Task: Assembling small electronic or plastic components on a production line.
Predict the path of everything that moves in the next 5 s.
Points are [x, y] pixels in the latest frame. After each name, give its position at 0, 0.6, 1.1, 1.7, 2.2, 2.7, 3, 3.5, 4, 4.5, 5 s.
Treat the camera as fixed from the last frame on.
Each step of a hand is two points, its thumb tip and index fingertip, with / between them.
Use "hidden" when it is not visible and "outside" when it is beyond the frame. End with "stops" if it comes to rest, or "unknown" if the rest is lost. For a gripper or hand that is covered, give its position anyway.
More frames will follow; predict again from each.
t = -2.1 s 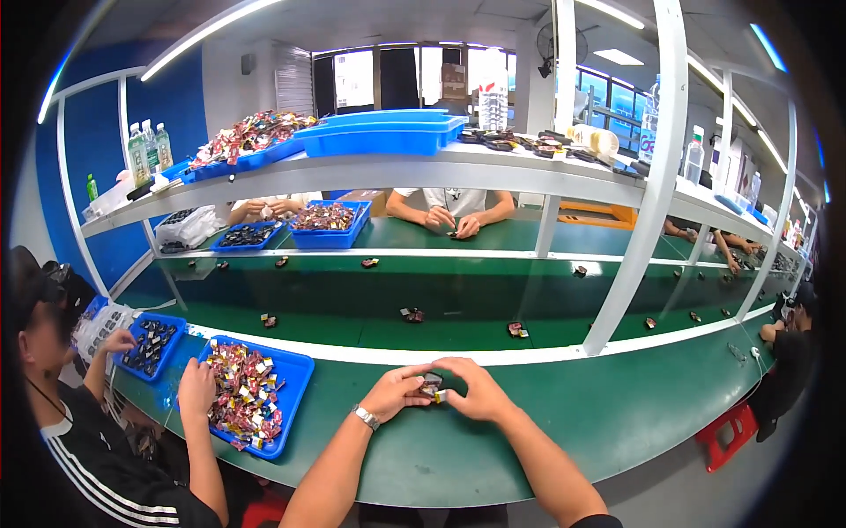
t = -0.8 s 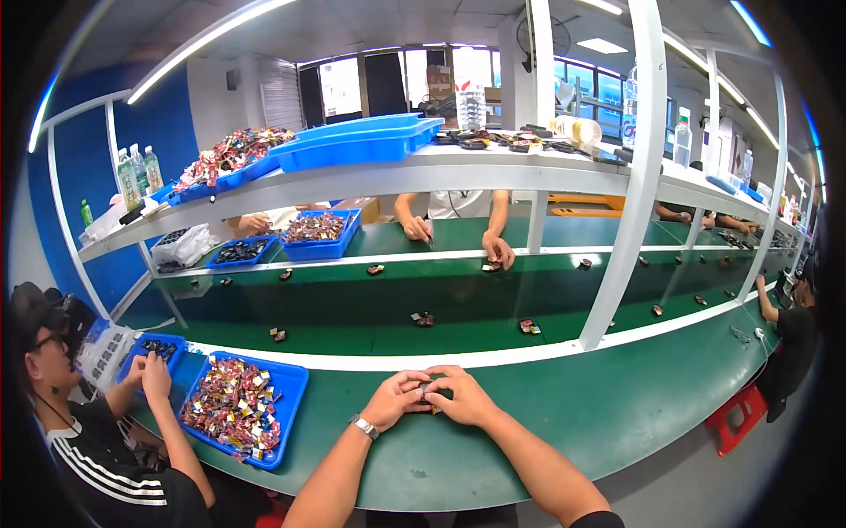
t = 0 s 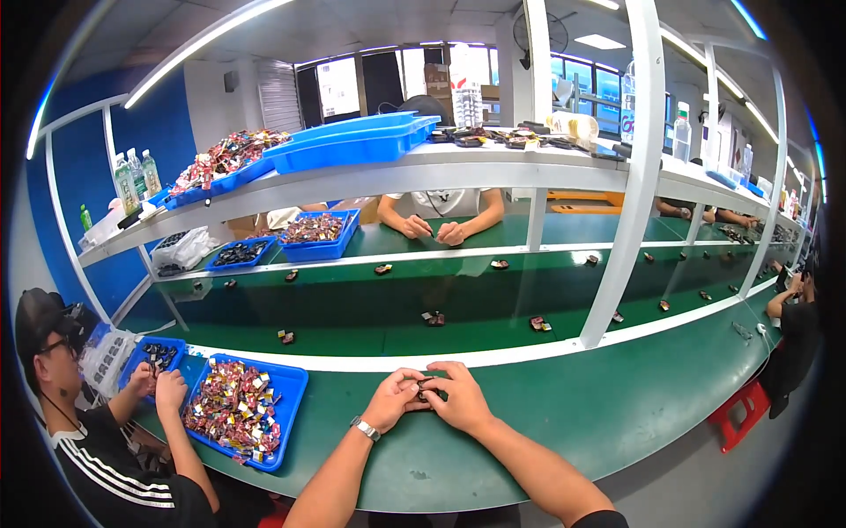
small black housing with wired circuit board: [423, 391] [428, 386] [431, 385] [439, 382] [429, 383] [425, 385] [423, 385] [425, 385] [432, 368] [491, 312] [518, 332]
small black housing with wired circuit board: [432, 318] [432, 318] [432, 318] [432, 318] [432, 318] [432, 318] [432, 318] [432, 318] [432, 318] [432, 318] [414, 374]
left hand: [415, 385]/[421, 379] [414, 385]/[417, 378] [412, 384]/[416, 377] [410, 384]/[411, 376] [413, 383]/[415, 374] [414, 383]/[416, 373] [415, 383]/[416, 373] [415, 383]/[416, 373] [410, 377]/[413, 364] [416, 380]/[422, 369] [410, 375]/[423, 373]
right hand: [428, 393]/[426, 387] [424, 391]/[422, 385] [424, 395]/[419, 386] [420, 393]/[415, 386] [426, 390]/[426, 384] [428, 390]/[425, 383] [426, 390]/[423, 380] [429, 392]/[425, 381] [430, 373]/[430, 362] [497, 321]/[513, 310] [455, 385]/[457, 350]

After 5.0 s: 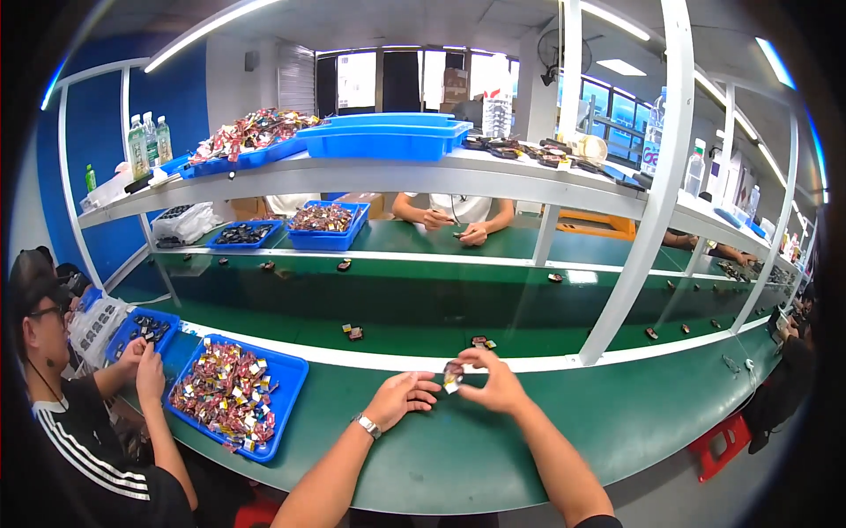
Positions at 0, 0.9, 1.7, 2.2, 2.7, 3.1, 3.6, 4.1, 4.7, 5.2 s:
small black housing with wired circuit board: [453, 375] [444, 393] [460, 396] [463, 395] [460, 392] [462, 390] [455, 388] [450, 389] stops
left hand: [416, 376]/[428, 375] [425, 387]/[434, 378] [426, 392]/[434, 381] [421, 388]/[432, 379] stops
right hand: [460, 389]/[465, 355] [442, 399]/[438, 387] [437, 402]/[435, 396] [432, 398]/[430, 391] [431, 399]/[428, 389] [432, 398]/[428, 388] [434, 391]/[434, 382] stops

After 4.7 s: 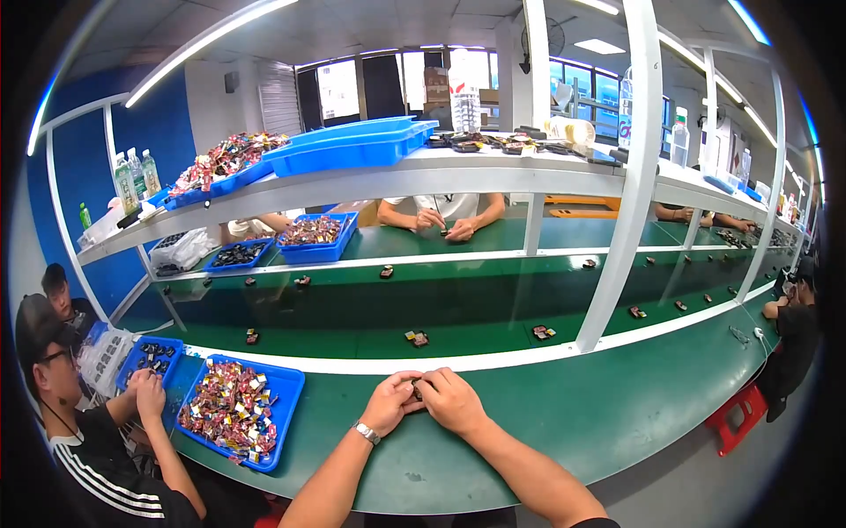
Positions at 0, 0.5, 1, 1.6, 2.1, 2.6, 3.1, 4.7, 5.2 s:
small black housing with wired circuit board: [416, 389] [417, 388] [433, 388] [459, 333] [526, 332] stops
small black housing with wired circuit board: [418, 338] [418, 338] [418, 338] [418, 338] [398, 340] [356, 402] [368, 400] [397, 393] [404, 400]
right hand: [427, 395]/[425, 388] [425, 391]/[424, 383] [428, 385]/[429, 376] [482, 328]/[490, 325] [447, 347]/[462, 331] [420, 395]/[420, 371] [425, 386]/[422, 377] [426, 393]/[425, 390] [427, 396]/[425, 392]

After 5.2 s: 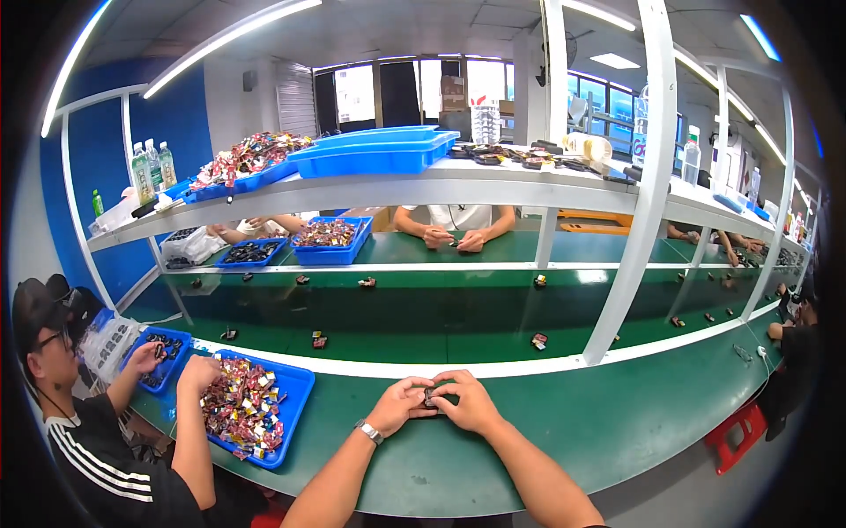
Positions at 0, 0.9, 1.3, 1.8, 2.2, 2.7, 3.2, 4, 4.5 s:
small black housing with wired circuit board: [431, 397] [424, 396] [425, 391] [425, 391] [424, 392] [425, 393] [428, 397] [477, 363] [502, 344]
left hand: [424, 393]/[431, 385] [418, 391]/[423, 381] [420, 390]/[424, 381] [420, 390]/[425, 379] [421, 390]/[424, 379] [422, 391]/[425, 380] [424, 389]/[427, 383] [394, 370]/[393, 384] [379, 368]/[385, 383]
right hand: [436, 401]/[434, 397] [428, 401]/[423, 393] [429, 398]/[424, 390] [431, 394]/[432, 387] [432, 394]/[432, 388] [432, 394]/[431, 387] [434, 388]/[437, 380] [448, 331]/[454, 323] [407, 357]/[420, 336]

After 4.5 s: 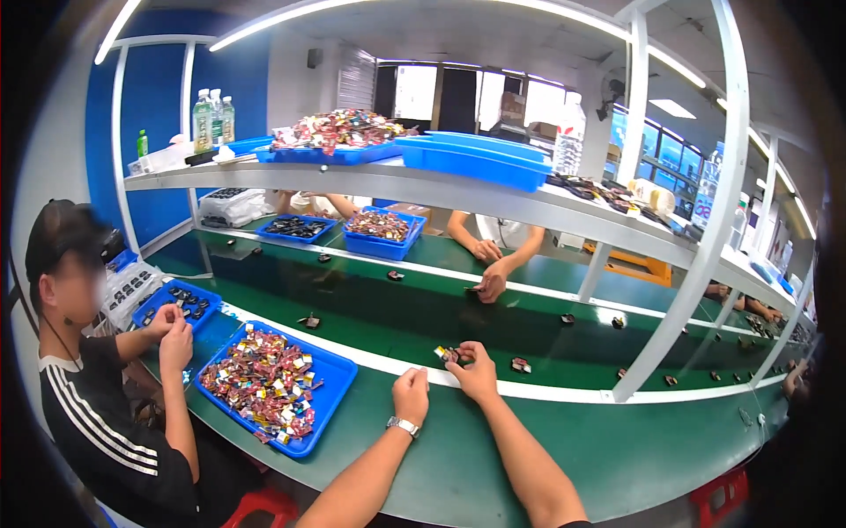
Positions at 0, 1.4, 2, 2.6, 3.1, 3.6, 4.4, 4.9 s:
small black housing with wired circuit board: [452, 355] [516, 405] [517, 412] [509, 406] [502, 407] [492, 405] [488, 402] [483, 401]
left hand: [423, 370]/[426, 386] [461, 399]/[470, 390] [465, 406]/[472, 396] [458, 399]/[467, 394] stops
right hand: [451, 364]/[467, 346] [474, 414]/[473, 406] [472, 416]/[470, 412] [467, 411]/[466, 405] [468, 408]/[466, 402] [465, 409]/[462, 401] [469, 409]/[466, 400] [470, 409]/[473, 399]

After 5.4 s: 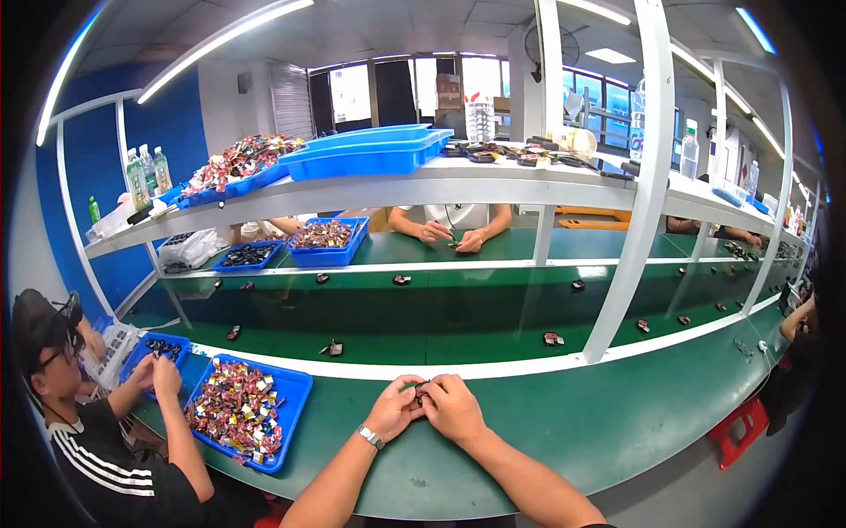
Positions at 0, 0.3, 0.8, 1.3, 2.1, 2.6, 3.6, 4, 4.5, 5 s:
small black housing with wired circuit board: [419, 395] [421, 393] [423, 394] [438, 360] [477, 345] stops
small black housing with wired circuit board: [333, 350] [333, 350] [333, 350] [333, 350] [328, 354] [398, 412] [408, 392] [416, 390] [431, 392] [429, 393]
left hand: [415, 391]/[420, 381] [416, 391]/[422, 382] [416, 391]/[423, 382] [395, 374]/[397, 367] [373, 370]/[374, 373] [416, 392]/[428, 398] [423, 399]/[433, 388] stops
right hand: [427, 397]/[426, 390] [428, 396]/[427, 388] [426, 397]/[427, 391] [440, 360]/[441, 349] [372, 356]/[386, 342] [434, 415]/[428, 384] [435, 409]/[434, 401] [436, 405]/[435, 401] [432, 411]/[429, 405] [429, 407]/[427, 401]

